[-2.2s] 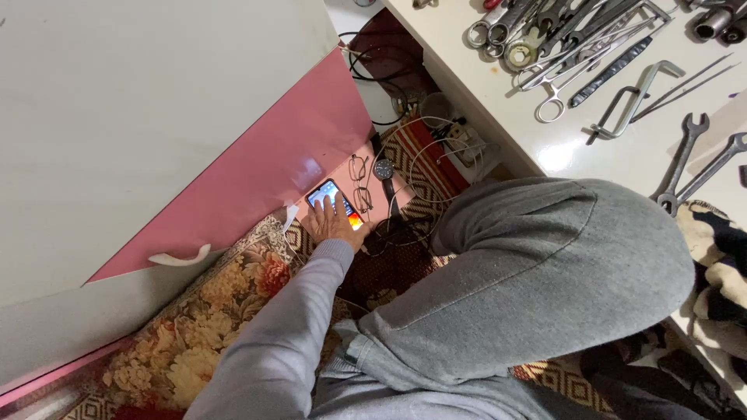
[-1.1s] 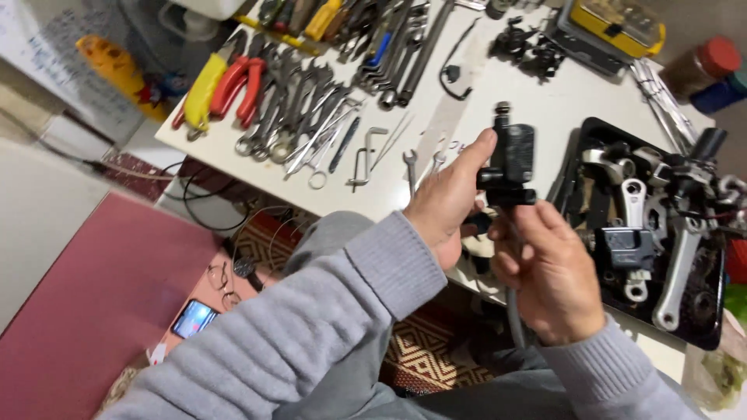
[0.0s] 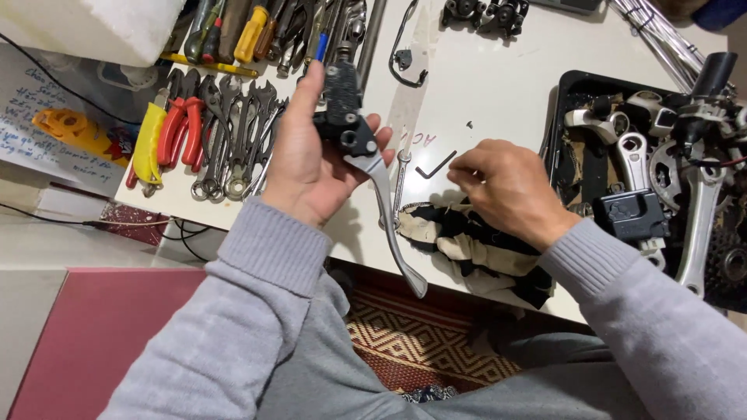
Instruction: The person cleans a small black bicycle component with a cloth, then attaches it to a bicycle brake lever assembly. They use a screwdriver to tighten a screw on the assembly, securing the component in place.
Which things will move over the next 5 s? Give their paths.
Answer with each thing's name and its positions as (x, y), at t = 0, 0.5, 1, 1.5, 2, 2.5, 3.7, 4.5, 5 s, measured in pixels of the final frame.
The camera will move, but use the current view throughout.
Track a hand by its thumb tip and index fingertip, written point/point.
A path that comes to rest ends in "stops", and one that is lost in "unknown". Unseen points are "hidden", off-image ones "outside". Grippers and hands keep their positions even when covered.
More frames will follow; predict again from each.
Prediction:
brake lever assembly with black body and silver lever: (360, 149) (328, 140) (332, 135) (346, 134) (358, 136) (364, 133) (359, 110) (386, 115) (412, 146)
small black plastic switch component: (403, 58) (403, 58) (403, 58) (403, 58) (403, 58) (403, 58) (402, 50) (450, 69) (501, 90)
tiny dark screw: (469, 124) (469, 124) (469, 124) (469, 124) (470, 123) hidden hidden hidden (465, 155)
left hand: (312, 67)/(358, 87) (276, 76)/(317, 90) (291, 74)/(327, 85) (302, 72)/(334, 77) (320, 68)/(360, 90) (326, 67)/(365, 91) (323, 52)/(358, 89) (366, 78)/(384, 96) (430, 118)/(407, 128)
right hand: (455, 175)/(454, 173) (450, 183)/(451, 179) (507, 141)/(498, 136) (499, 152)/(492, 149) (479, 129)/(478, 117) (476, 124)/(473, 127) (412, 58)/(416, 46) (413, 61)/(419, 62) (519, 87)/(493, 101)

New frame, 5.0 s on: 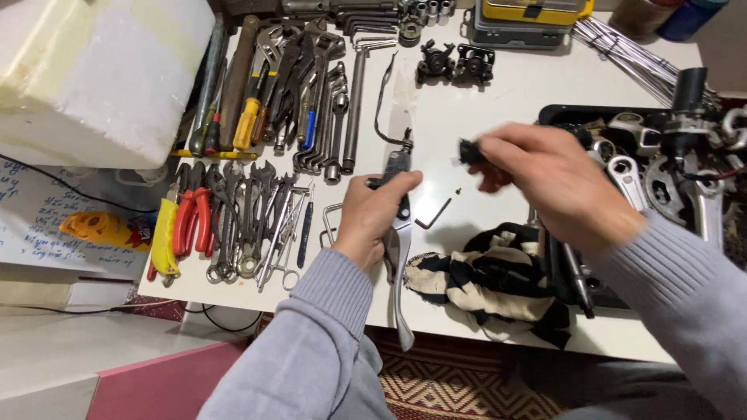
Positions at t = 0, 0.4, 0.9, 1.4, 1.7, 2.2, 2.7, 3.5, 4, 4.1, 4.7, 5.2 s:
brake lever assembly with black body and silver lever: (398, 215) (420, 209) (418, 206) stops
small black plastic switch component: (470, 152) (638, 245) (629, 250) (624, 248) (655, 253) (657, 259) (657, 262) (675, 268) (678, 272) (680, 263) (619, 251) (614, 253)
black and cream patterned cloth: (490, 283) (490, 283) (490, 283) (490, 283) (490, 283) (490, 283) (490, 283) (490, 283) (490, 283) (490, 283) (495, 286) (521, 286)
left hand: (413, 178)/(395, 187) (434, 186)/(417, 184) (428, 184)/(414, 199) (453, 161)/(426, 150) (539, 221)/(540, 222) (543, 235)/(545, 225) (544, 239)/(546, 226) (543, 241)/(547, 230) (544, 243)/(550, 232) (542, 236)/(545, 223) (523, 220)/(520, 222) (531, 225)/(526, 205)
right hand: (489, 142)/(468, 156) (594, 220)/(562, 218) (571, 229)/(545, 227) (568, 231)/(541, 229) (572, 231)/(542, 224) (579, 240)/(552, 236) (572, 253)/(556, 232) (574, 258)/(559, 228) (570, 263)/(555, 230) (569, 261)/(555, 220) (516, 294)/(520, 267) (580, 262)/(569, 246)

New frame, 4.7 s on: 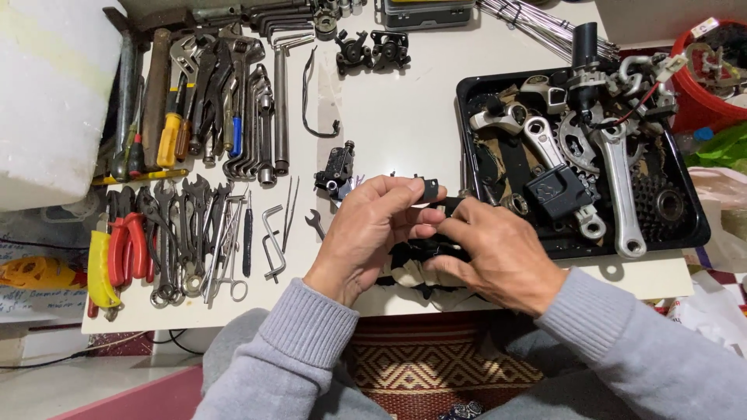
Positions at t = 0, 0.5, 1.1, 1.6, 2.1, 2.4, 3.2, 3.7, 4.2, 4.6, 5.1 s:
left hand: (416, 184)/(420, 186) (421, 187)/(424, 169) (435, 201)/(428, 177) (439, 202)/(429, 179) (417, 192)/(422, 167) (419, 199)/(427, 173) (423, 197)/(432, 172) (429, 204)/(435, 176) (432, 205)/(438, 180) (429, 202)/(441, 180) (417, 188)/(434, 172)
right hand: (436, 257)/(439, 230) (480, 215)/(469, 201) (451, 203)/(444, 185) (456, 203)/(445, 189) (469, 200)/(462, 167) (459, 221)/(438, 187) (465, 211)/(457, 175) (458, 208)/(445, 186) (462, 190)/(452, 173) (462, 186)/(456, 177) (458, 201)/(448, 174)

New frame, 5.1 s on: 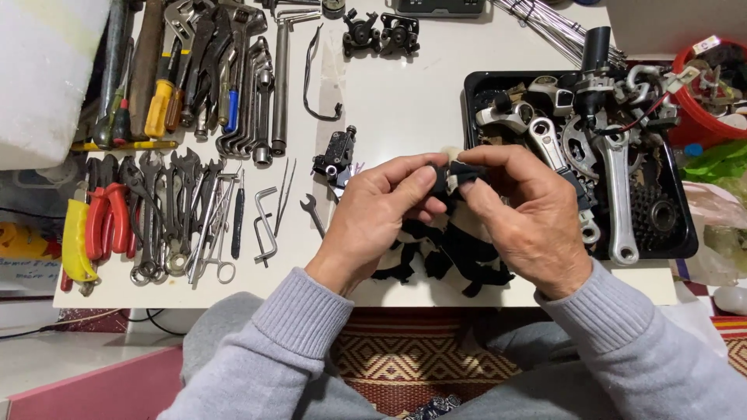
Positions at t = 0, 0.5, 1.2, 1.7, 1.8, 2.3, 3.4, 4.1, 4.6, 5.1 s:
small black plastic switch component: (440, 178) (450, 188) (441, 177) hidden hidden hidden (451, 189) (441, 187) (446, 189) (447, 174)
left hand: (430, 175)/(446, 160) (446, 194)/(454, 186) (437, 182)/(448, 159) (445, 191)/(457, 175) (443, 188)/(453, 170) (440, 191)/(452, 178) (436, 179)/(450, 174) (438, 202)/(442, 167) (433, 188)/(443, 163) (433, 186)/(441, 157)
right hand: (471, 192)/(463, 162) (475, 201)/(471, 189) (474, 196)/(474, 177) (478, 193)/(484, 174) (480, 189)/(487, 168) (472, 207)/(467, 175) (480, 202)/(478, 171) (475, 201)/(464, 171) (473, 204)/(457, 176) (462, 213)/(449, 201)

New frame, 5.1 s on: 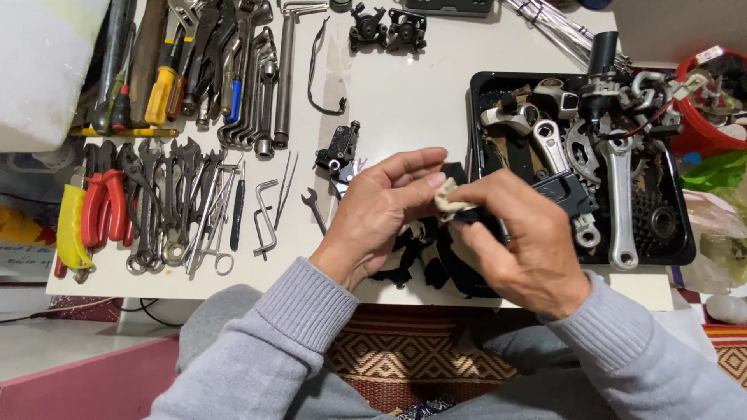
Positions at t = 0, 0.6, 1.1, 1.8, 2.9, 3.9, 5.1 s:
left hand: (439, 184)/(447, 156) (442, 191)/(456, 169) (441, 194)/(452, 173) (443, 191)/(452, 166) (428, 172)/(434, 147) (441, 188)/(450, 158) (436, 176)/(451, 187)
right hand: (467, 212)/(455, 199) (470, 200)/(459, 169) (473, 187)/(463, 168) (474, 196)/(464, 167) (458, 222)/(446, 205) (491, 189)/(488, 171) (474, 190)/(474, 179)

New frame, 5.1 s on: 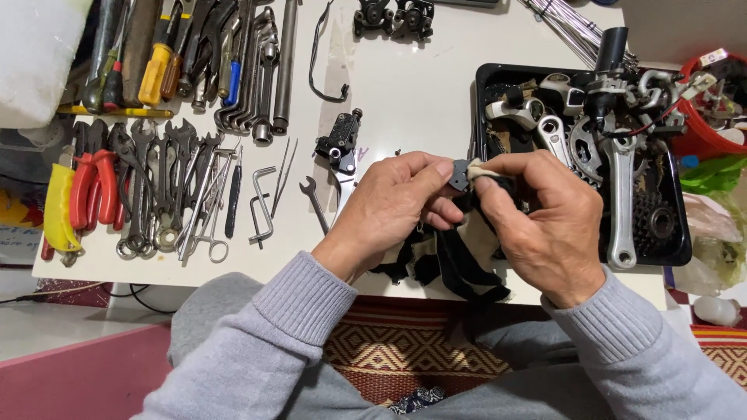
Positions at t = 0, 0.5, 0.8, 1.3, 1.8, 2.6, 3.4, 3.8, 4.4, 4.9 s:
left hand: (446, 167)/(460, 179) (444, 170)/(464, 167) (446, 174)/(461, 171) (447, 169)/(464, 164) (444, 173)/(455, 156) (450, 178)/(456, 156) (448, 176)/(456, 157) (449, 177)/(460, 166) (446, 202)/(459, 167) (450, 199)/(448, 159)
right hand: (485, 184)/(485, 172) (475, 188)/(472, 168) (472, 188)/(468, 174) (486, 183)/(483, 167) (477, 189)/(477, 171) (489, 186)/(480, 175) (479, 194)/(475, 172) (475, 196)/(469, 175) (480, 191)/(471, 170) (485, 191)/(474, 190)

